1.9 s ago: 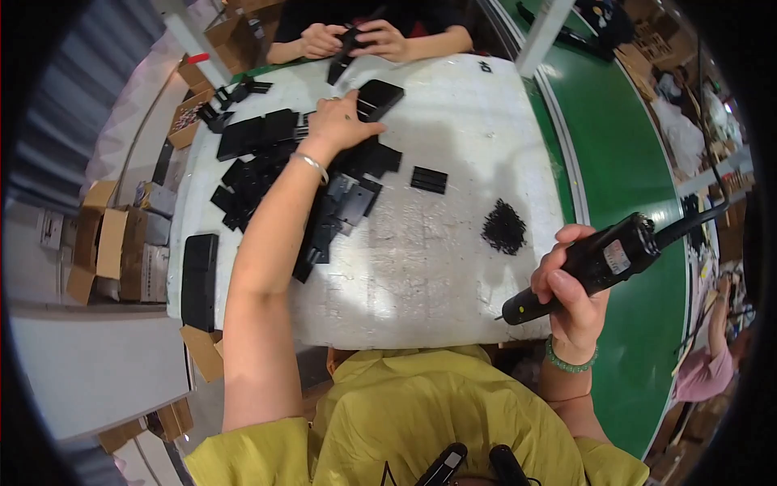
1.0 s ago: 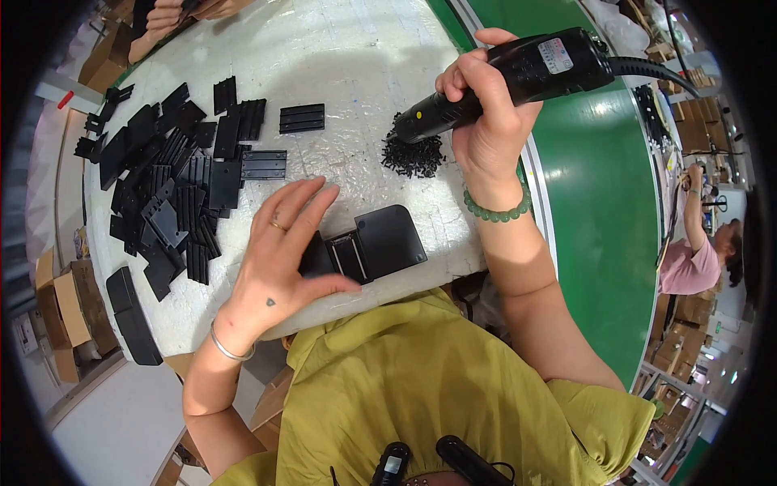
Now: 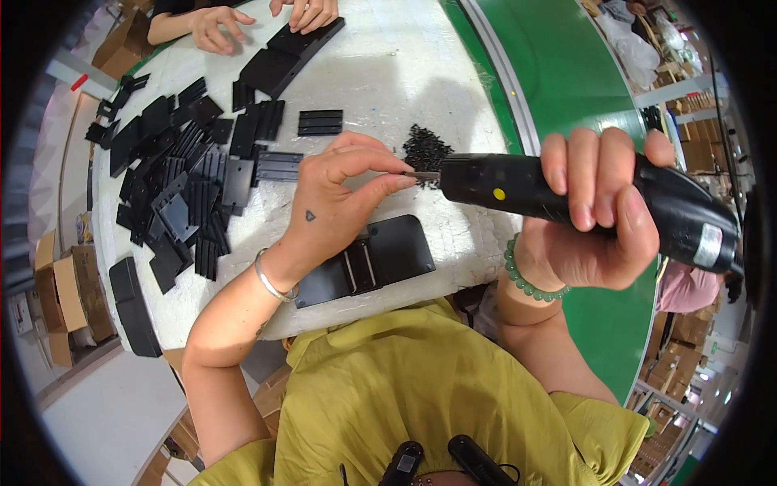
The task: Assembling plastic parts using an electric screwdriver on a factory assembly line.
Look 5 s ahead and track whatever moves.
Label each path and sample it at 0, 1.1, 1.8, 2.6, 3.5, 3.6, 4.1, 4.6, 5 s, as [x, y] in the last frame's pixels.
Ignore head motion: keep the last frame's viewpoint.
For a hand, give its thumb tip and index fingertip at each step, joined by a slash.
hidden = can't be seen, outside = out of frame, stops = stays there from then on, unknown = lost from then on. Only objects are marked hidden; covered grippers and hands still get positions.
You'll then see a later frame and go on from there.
black electric screwdriver: [589, 200] [562, 233] [553, 238] [444, 307] [402, 292] [477, 211] [514, 112] [552, 250] [535, 275]
small black plastic cover plate: [279, 166] [299, 189] [365, 266] [364, 262] [366, 263] [365, 260] [356, 263] stops
left hand: [404, 184]/[405, 172] [285, 185]/[289, 161] [357, 249]/[368, 235] [374, 256]/[359, 228] [377, 255]/[364, 235] [372, 259]/[362, 234] [358, 217]/[346, 186] [379, 206]/[378, 198] [375, 217]/[372, 213]
right hand: [636, 211]/[668, 141] [622, 240]/[648, 170] [620, 239]/[639, 186] [426, 293]/[414, 191] [381, 301]/[391, 226] [489, 192]/[484, 109] [490, 89]/[500, 49] [608, 272]/[665, 198] [598, 319]/[662, 247]

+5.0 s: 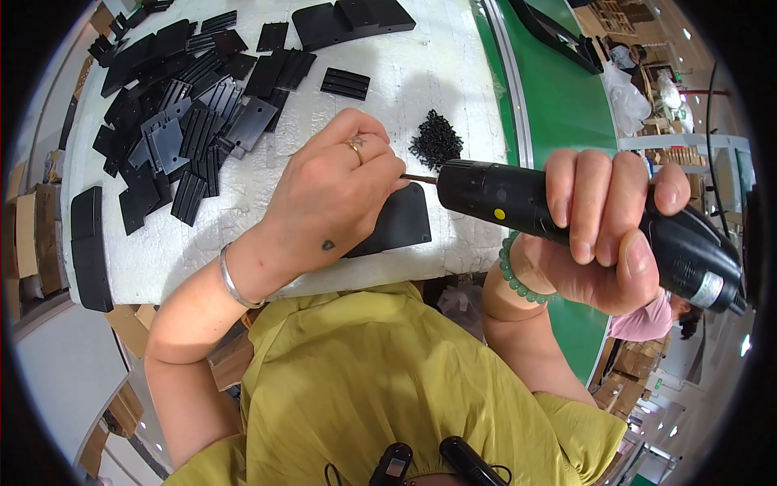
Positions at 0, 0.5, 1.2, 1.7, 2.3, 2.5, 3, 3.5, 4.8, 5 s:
black electric screwdriver: [589, 221] [542, 256] [466, 314] [478, 295] [492, 193] [501, 230] [442, 182] [454, 174] [586, 216] [588, 184]
black plastic housing with rounded corners: [376, 233] [376, 233] [357, 228] [357, 221] [360, 213] [365, 266] [60, 259] [85, 340] hidden hidden
black plastic housing with rounded corners: [352, 19] [352, 19] [352, 19] [352, 19] [352, 19] [352, 19] [352, 19] [352, 19] [364, 15] [361, 177]
left hand: [390, 181]/[392, 174] [346, 200]/[350, 128] [365, 227]/[350, 195] [366, 219]/[356, 185] [309, 190]/[352, 180] [215, 212]/[268, 228] [81, 300]/[85, 289] [104, 370]/[105, 365] [350, 41]/outside [323, 220]/[362, 142]
right hand: [634, 257]/[678, 198] [569, 290]/[617, 221] [430, 353]/[492, 303] [429, 309]/[478, 264] [426, 242]/[445, 138] [452, 281]/[460, 167] [428, 168]/[414, 115] [451, 156]/[433, 107] [598, 208]/[605, 168] [590, 168]/[601, 132]

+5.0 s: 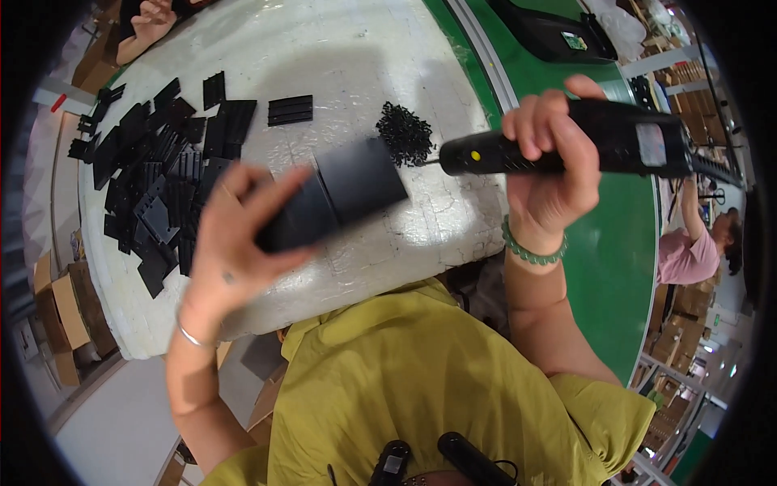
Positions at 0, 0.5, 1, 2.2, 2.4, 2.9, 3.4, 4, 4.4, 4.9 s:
black electric screwdriver: [568, 141] [532, 117] [574, 141] [544, 226] [480, 285] [361, 295] [301, 306] [514, 114] [496, 101] [526, 132]
black plastic housing with rounded corners: [328, 197] [341, 240] [336, 252] [336, 252] [334, 250] [343, 251] [345, 249] [317, 251] [325, 255] [320, 260]
left hand: [300, 250]/[307, 170] [343, 269]/[332, 198] [405, 160]/[405, 146] [331, 169]/[315, 157] [330, 243]/[315, 216] [347, 249]/[332, 224] [345, 244]/[330, 222] [317, 260]/[301, 226] [329, 236]/[316, 202] [369, 171]/[366, 147]
right hand: [564, 120]/[568, 69] [507, 97]/[515, 63] [585, 118]/[595, 66] [602, 240]/[637, 158] [509, 338]/[564, 243] [342, 300]/[322, 206] [270, 305]/[281, 239] [487, 84]/[503, 34] [452, 81]/[469, 52] [536, 106]/[542, 49]

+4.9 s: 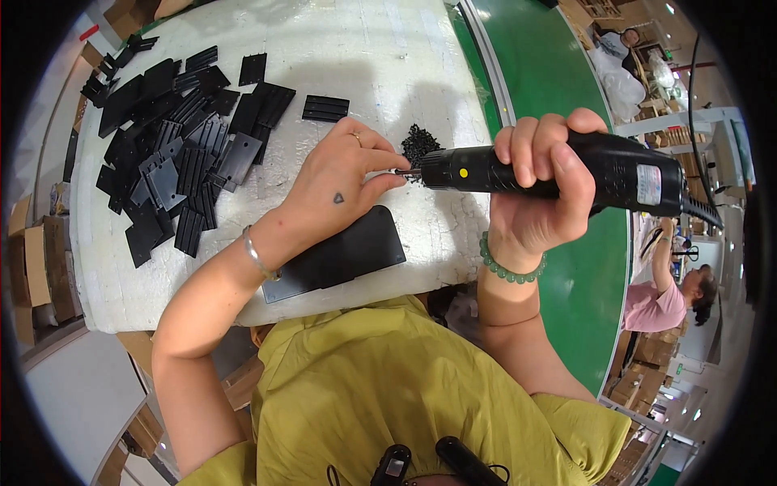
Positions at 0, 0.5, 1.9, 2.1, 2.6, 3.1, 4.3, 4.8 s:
black electric screwdriver: [552, 169] [565, 199] [377, 354] [364, 351] [479, 278] [441, 228] [474, 197] [531, 186]
black plastic housing with rounded corners: [334, 256] [334, 256] [328, 257] [325, 257] [280, 190] [290, 280] [100, 283] [100, 283]
black plastic housing with rounded corners: [137, 95] [137, 95] [137, 95] [137, 95] [137, 95] [137, 95] [146, 92] [112, 79]
left hand: [392, 181]/[394, 159] [397, 189]/[382, 176] [337, 259]/[316, 227] [337, 259]/[314, 230] [294, 218]/[270, 169] [189, 220]/[248, 209] [131, 127]/[137, 75] [99, 112]/[96, 74]
right hand: [564, 151]/[575, 111] [595, 199]/[621, 143] [358, 398]/[387, 358] [348, 392]/[370, 356] [476, 287]/[501, 176] [377, 300]/[374, 183] [437, 199]/[441, 140] [508, 173]/[500, 128]

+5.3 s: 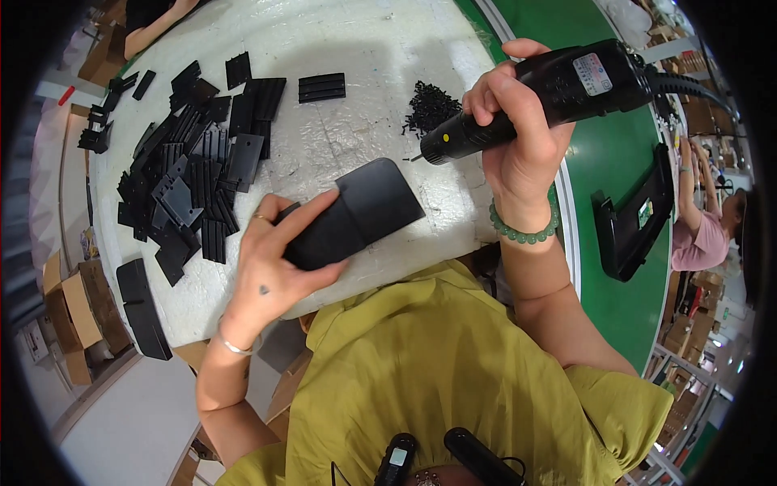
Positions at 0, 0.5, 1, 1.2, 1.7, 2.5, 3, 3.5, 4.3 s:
black electric screwdriver: [540, 100] [595, 185] [578, 296] [526, 314] [394, 282] [324, 236] [374, 214] [508, 51] [586, 85]
black plastic housing with rounded corners: [350, 216] [352, 210] [344, 218] [344, 218] [349, 219] [362, 221] [361, 223] [366, 215] [366, 219]
left hand: [328, 266]/[325, 194] [368, 219]/[360, 166] [399, 226]/[396, 216] [380, 227]/[376, 195] [358, 223]/[338, 189] [370, 219]/[350, 197] [368, 221]/[348, 194] [370, 213]/[343, 168] [414, 123]/[414, 109]
right hand: [505, 77]/[509, 42] [647, 188]/[660, 95] [612, 384]/[684, 311] [557, 414]/[651, 359] [405, 293]/[336, 133] [297, 240]/[275, 160] [346, 225]/[317, 138] [470, 31]/[476, 2] [596, 66]/[599, 16]

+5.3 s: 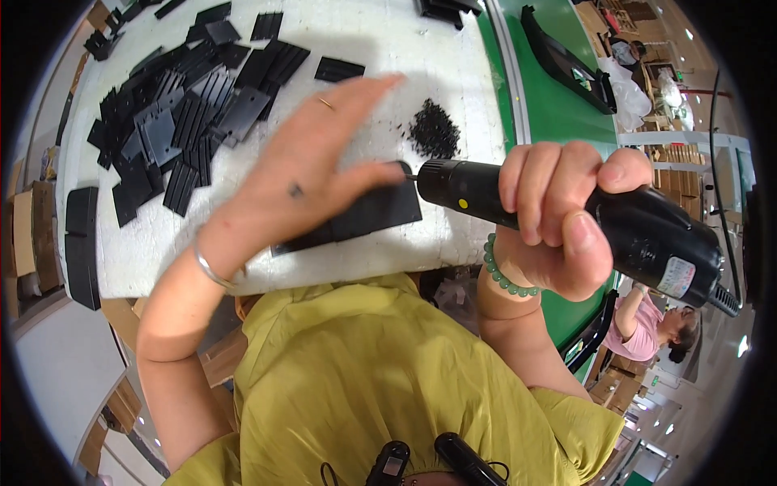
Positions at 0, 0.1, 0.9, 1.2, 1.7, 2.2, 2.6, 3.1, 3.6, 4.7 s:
black electric screwdriver: [573, 219] [560, 230] [506, 302] [494, 298] [89, 411] [208, 483] hidden hidden [437, 252] hidden
black plastic housing with rounded corners: [83, 248] [83, 248] [83, 248] [83, 248] [83, 248] [83, 248] [83, 248] [83, 248] [215, 431] hidden
black plastic housing with rounded corners: [352, 214] [352, 214] [343, 210] [344, 210] [290, 126] [340, 235] [143, 217] [76, 250] [211, 446] hidden
left hand: [386, 168]/[398, 93] [347, 157]/[344, 102] [352, 213]/[335, 178] [352, 210]/[333, 180] [312, 177]/[287, 109] [185, 155]/[270, 186] [172, 278]/[170, 241] [80, 292]/[81, 284] [227, 469]/[230, 466] unknown
right hand: [581, 234]/[626, 175] [571, 257]/[619, 189] [394, 337]/[455, 301] [381, 328]/[436, 294] [447, 198]/[478, 90] [449, 255]/[467, 137] [386, 193]/[375, 113] [394, 173]/[379, 121] [492, 132]/[473, 93] [485, 21]/[493, 16]

